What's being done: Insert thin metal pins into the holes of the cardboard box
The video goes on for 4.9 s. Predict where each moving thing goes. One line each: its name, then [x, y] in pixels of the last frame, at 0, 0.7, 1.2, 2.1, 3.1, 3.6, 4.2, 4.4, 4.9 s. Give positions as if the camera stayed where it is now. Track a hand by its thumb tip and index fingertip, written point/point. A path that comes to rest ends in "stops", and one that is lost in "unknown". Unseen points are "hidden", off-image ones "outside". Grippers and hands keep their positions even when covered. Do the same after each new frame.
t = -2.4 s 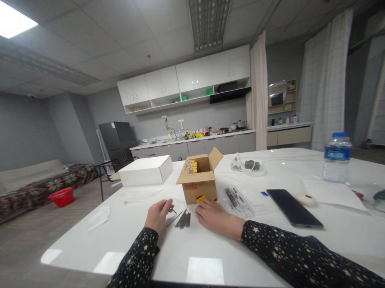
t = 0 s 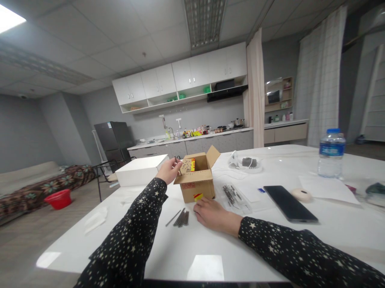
left hand: [183, 162]/[181, 165] [186, 165]/[183, 169] [185, 167]/[183, 171] [175, 163]/[179, 159] [187, 181]/[183, 165] [186, 186]/[184, 174] [171, 191]/[170, 184] [171, 199]/[172, 196] [172, 214]/[175, 214]

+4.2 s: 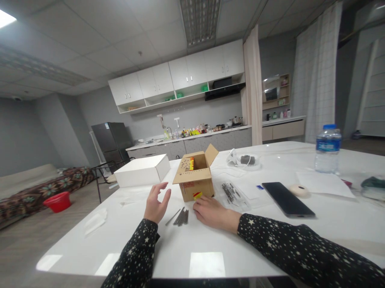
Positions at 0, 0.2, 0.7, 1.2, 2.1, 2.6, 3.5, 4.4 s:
thin metal pin: [173, 217] [173, 217] [173, 217] [175, 215] [179, 208] [178, 208] [175, 216] [164, 208]
left hand: [169, 191]/[168, 184] [169, 199]/[170, 196] [171, 214]/[173, 213] [171, 217]/[172, 218] [173, 210]/[173, 214] [172, 210]/[173, 214] [169, 217]/[169, 220] [161, 203]/[161, 202]

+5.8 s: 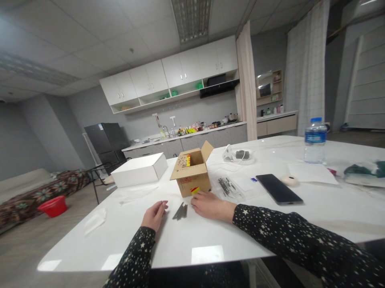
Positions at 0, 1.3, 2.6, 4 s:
thin metal pin: [162, 202] [154, 205] [164, 166] [175, 161]
left hand: [166, 203]/[168, 203] [157, 204]/[160, 202] [171, 170]/[167, 161] [179, 168]/[175, 156]

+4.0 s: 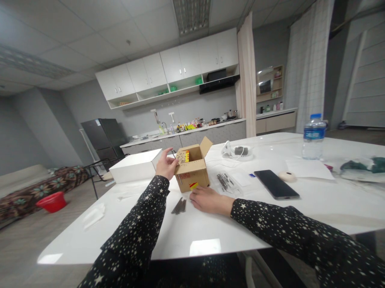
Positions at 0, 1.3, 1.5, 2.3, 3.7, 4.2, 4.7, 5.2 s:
thin metal pin: [173, 154] [181, 161] hidden hidden hidden hidden hidden hidden
left hand: [178, 160]/[173, 149] [185, 166]/[183, 159] [185, 167]/[184, 163] [170, 175]/[171, 167] [176, 202]/[176, 203] [175, 202]/[175, 204] stops

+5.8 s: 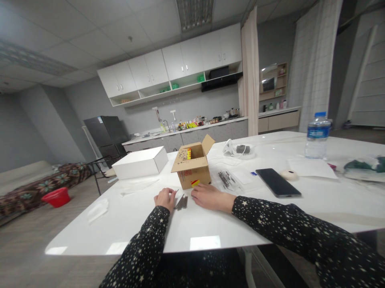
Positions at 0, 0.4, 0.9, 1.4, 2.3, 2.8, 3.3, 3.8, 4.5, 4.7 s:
thin metal pin: [176, 192] [173, 189] [169, 190] [171, 190] [172, 189] [171, 186] [164, 181] [155, 164] [174, 161] [176, 161]
left hand: [174, 192]/[173, 194] [172, 189]/[173, 190] [171, 188]/[171, 188] [170, 185]/[172, 188] [175, 189]/[176, 191] [173, 187]/[175, 187] [168, 181]/[169, 178] [159, 162]/[162, 159] [177, 159]/[177, 157] [179, 159]/[180, 159]

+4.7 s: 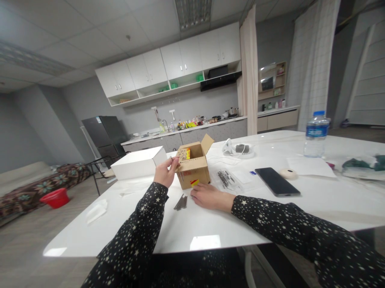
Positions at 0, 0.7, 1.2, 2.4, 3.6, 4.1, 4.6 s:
thin metal pin: [174, 161] [177, 160] [180, 159] [183, 154] hidden hidden hidden
left hand: [178, 159]/[179, 159] [180, 159]/[181, 165] [183, 157]/[184, 162] [185, 160]/[185, 150] [187, 161]/[187, 165] [185, 168]/[186, 163] [178, 176]/[179, 168]

